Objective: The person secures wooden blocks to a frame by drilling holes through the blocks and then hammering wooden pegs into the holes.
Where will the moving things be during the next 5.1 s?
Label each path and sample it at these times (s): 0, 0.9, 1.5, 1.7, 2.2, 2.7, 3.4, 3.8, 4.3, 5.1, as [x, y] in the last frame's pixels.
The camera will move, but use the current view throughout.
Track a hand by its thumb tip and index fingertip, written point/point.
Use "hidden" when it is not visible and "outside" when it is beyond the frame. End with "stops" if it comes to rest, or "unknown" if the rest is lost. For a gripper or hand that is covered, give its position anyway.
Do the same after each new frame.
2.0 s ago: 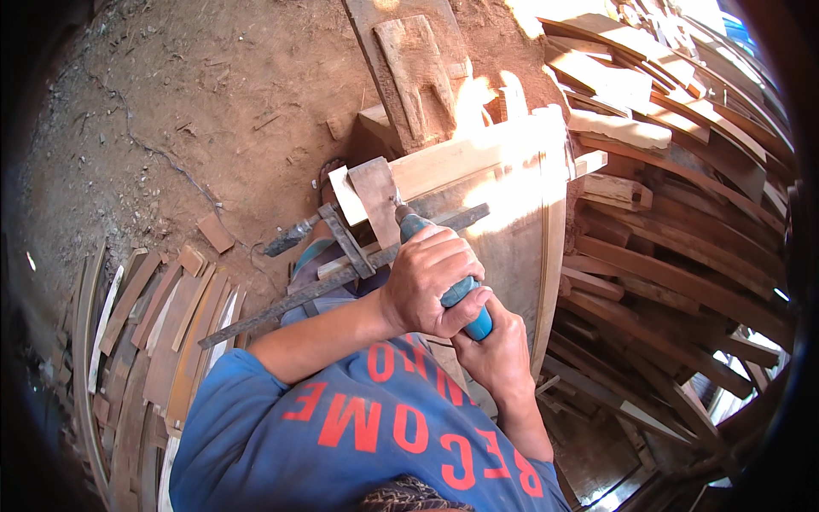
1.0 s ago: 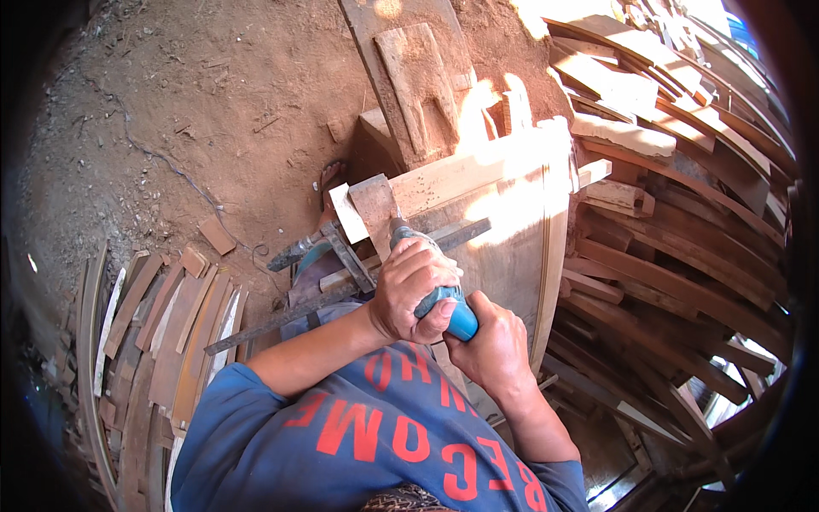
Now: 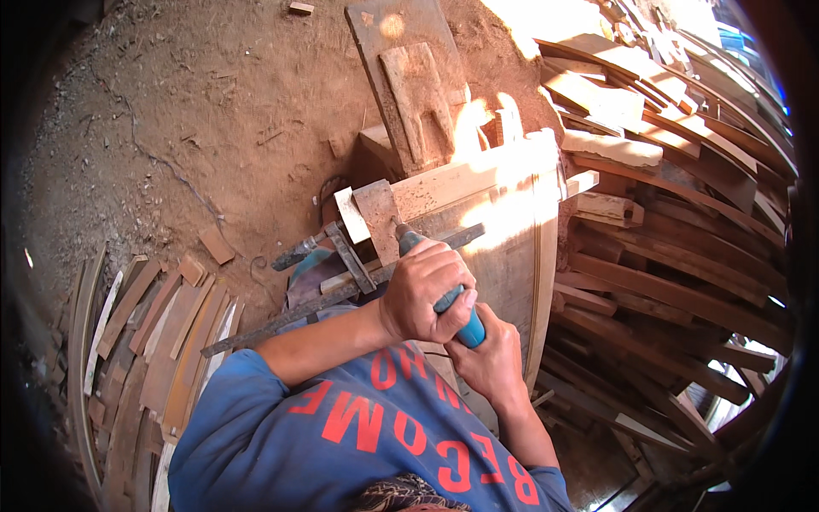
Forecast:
teal electric drill: [444, 288] [448, 279] [445, 280] [442, 277] [435, 276] [434, 252] [644, 291] [634, 233] [615, 194] [610, 186]
left hand: [470, 292]/[461, 289] [476, 282]/[466, 276] [469, 278]/[461, 271] [464, 274]/[458, 266] [455, 273]/[450, 261] [442, 239]/[443, 236] [694, 272]/[670, 259] [668, 208]/[641, 212] [636, 169]/[617, 171] [626, 165]/[615, 166]
right hand: [450, 334]/[465, 318] [450, 323]/[471, 314] [453, 318]/[473, 312] [456, 316]/[472, 309] [448, 309]/[464, 301] [446, 284]/[459, 274] [621, 336]/[623, 309] [621, 262]/[617, 250] [607, 221]/[601, 216] [603, 215]/[599, 217]

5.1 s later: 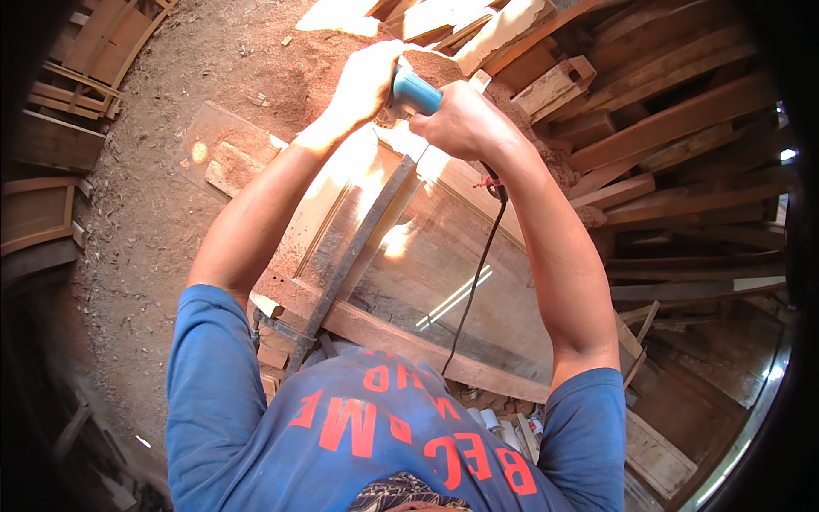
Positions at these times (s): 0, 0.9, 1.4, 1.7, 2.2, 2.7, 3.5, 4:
teal electric drill: [409, 90] [426, 116] [432, 130] [430, 115] [429, 104] [416, 106] [410, 95] [408, 103]
left hand: [399, 53]/[405, 64] [391, 61]/[404, 87] [389, 65]/[399, 87] [397, 44]/[401, 69] [394, 37]/[397, 51] [385, 47]/[394, 66] [379, 49]/[388, 68] [379, 55]/[390, 75]
right hand: [421, 127]/[443, 127] [417, 132]/[436, 132] [406, 127]/[425, 130] [417, 127]/[434, 132] [416, 118]/[436, 127] [409, 126]/[428, 121] [404, 123]/[418, 118] [406, 125]/[416, 125]

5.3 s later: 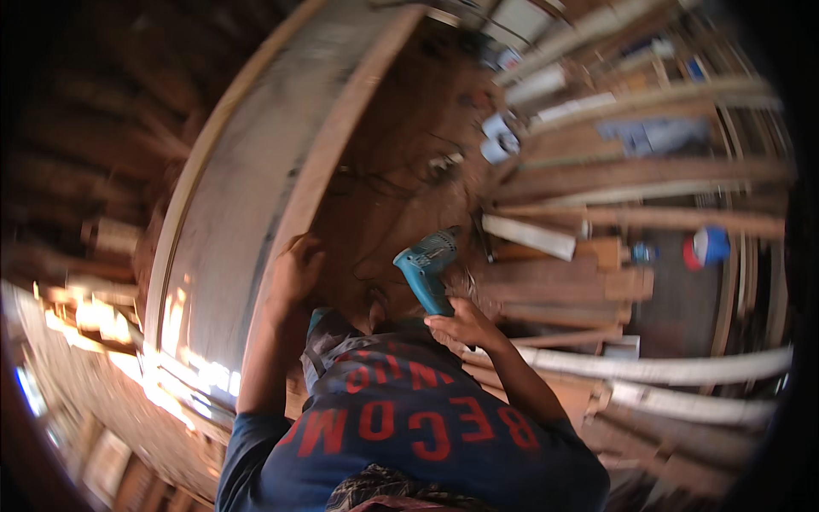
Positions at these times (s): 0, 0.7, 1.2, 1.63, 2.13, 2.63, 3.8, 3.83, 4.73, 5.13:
teal electric drill: [426, 266] [441, 285] [448, 255] [452, 241] stops
left hand: [320, 255]/[315, 241] [298, 224]/[284, 187] [292, 220]/[274, 187] [336, 256]/[319, 223] [394, 274]/[384, 250] [401, 277]/[392, 255] [400, 279]/[392, 260] stops
right hand: [427, 323]/[438, 319] [429, 312]/[436, 312] [441, 272]/[441, 274] [436, 257]/[436, 254] [455, 284]/[459, 282] [457, 288]/[466, 285] [458, 279]/[468, 277] [458, 279]/[468, 277] [467, 292]/[470, 294] [457, 287]/[462, 289]

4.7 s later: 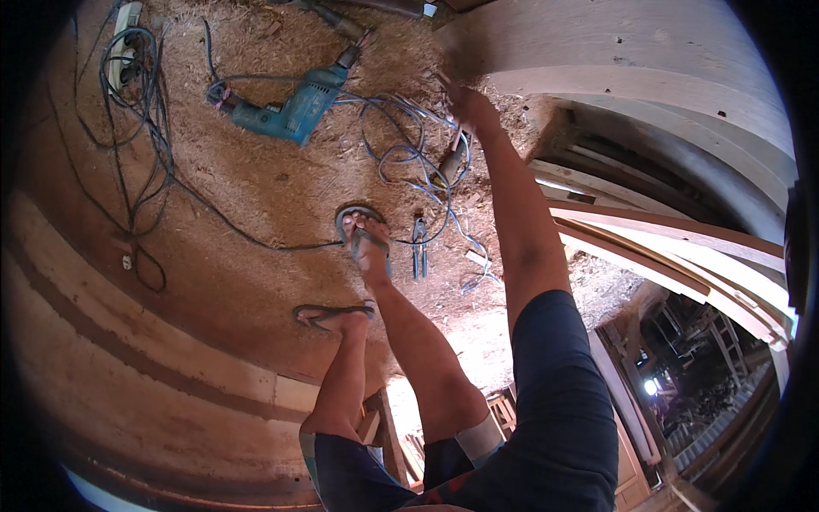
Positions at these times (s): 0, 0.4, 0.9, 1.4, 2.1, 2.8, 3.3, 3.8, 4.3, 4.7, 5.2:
bunch of wooden pegs: [447, 84] [419, 101] [433, 96] [324, 263] [276, 265] [270, 369] [299, 455] outside [142, 499] [146, 497] [152, 499]
pale wooden peg: hidden hidden hidden [430, 84] [430, 78] [392, 223] [341, 445] hidden hidden hidden hidden
left hand: [333, 283]/[292, 280] [332, 285]/[294, 281] [282, 438]/[246, 425] [336, 268]/[342, 242] [264, 247]/[276, 253] [274, 357]/[289, 353] [312, 448]/[332, 434] unknown
right hand: [447, 105]/[456, 96] [422, 113]/[431, 102] [428, 112]/[439, 103] [335, 284]/[336, 250] [422, 101]/[423, 83] [353, 152]/[349, 139] [349, 366]/[357, 349] unknown

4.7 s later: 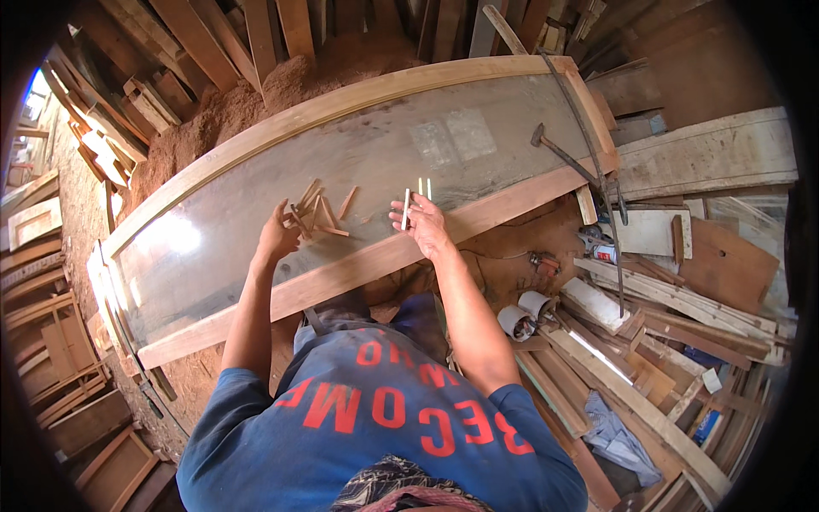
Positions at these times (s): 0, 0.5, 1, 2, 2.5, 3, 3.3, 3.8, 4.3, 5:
hammer with dark handle: [558, 151] [558, 151] [558, 151] [547, 149] [641, 199] [645, 188] [636, 167] [633, 164] [630, 162] [648, 167]
pale wooden peg: [406, 209] [487, 196] [575, 172] [585, 120] [617, 144] [621, 148] [620, 149] [621, 149] [620, 150] [627, 150]
left hand: [297, 227]/[283, 201] [293, 198]/[285, 197] [480, 182]/[484, 161] [557, 120]/[551, 117] [605, 145]/[600, 142] [606, 151]/[606, 149] [606, 154]/[606, 151] [608, 154]/[608, 150] [609, 153]/[608, 149] [543, 184]/[540, 189]
right hand: [407, 207]/[406, 193] [476, 195]/[465, 185] [554, 172]/[554, 172] [556, 162]/[560, 158] [640, 206]/[637, 208] [645, 199]/[642, 195] [641, 183]/[639, 177] [639, 180]/[637, 177] [638, 178]/[639, 169] [641, 178]/[643, 168]

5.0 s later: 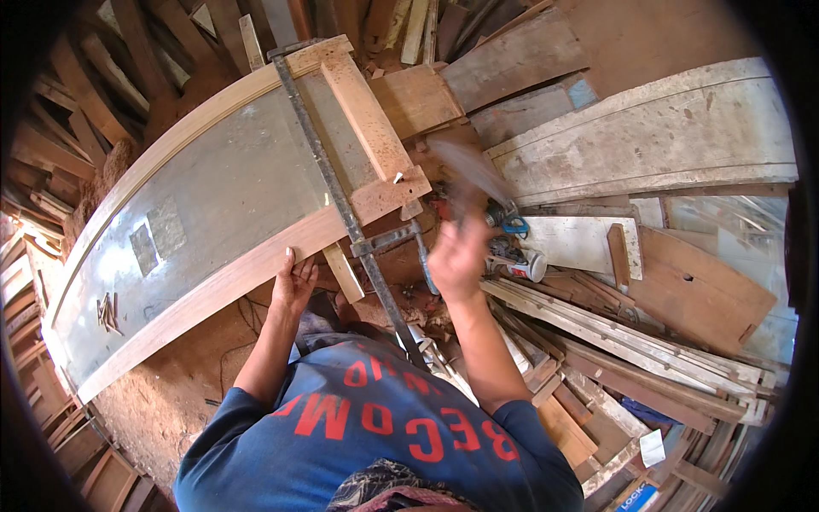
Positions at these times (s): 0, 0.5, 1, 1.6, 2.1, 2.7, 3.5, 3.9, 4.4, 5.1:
hammer with dark handle: [466, 196] [420, 204] [439, 213] [412, 214] [424, 213] [420, 218] [422, 234] [420, 210] [443, 185] [399, 126]
left hand: [288, 250]/[300, 250] [303, 263]/[314, 268] [436, 166]/[430, 159] [428, 183]/[421, 177] [431, 185]/[422, 179] [433, 186]/[423, 180] [427, 182]/[418, 173] [439, 176]/[429, 169] [144, 254]/[131, 252] [127, 308]/[121, 302]
right hand: [434, 227]/[448, 202] [427, 228]/[436, 218] [431, 249]/[439, 249] [407, 243]/[416, 250] [409, 247]/[421, 246] [408, 239]/[421, 243] [406, 240]/[416, 247] [424, 239]/[433, 246] [443, 215]/[446, 229] [409, 157]/[414, 171]

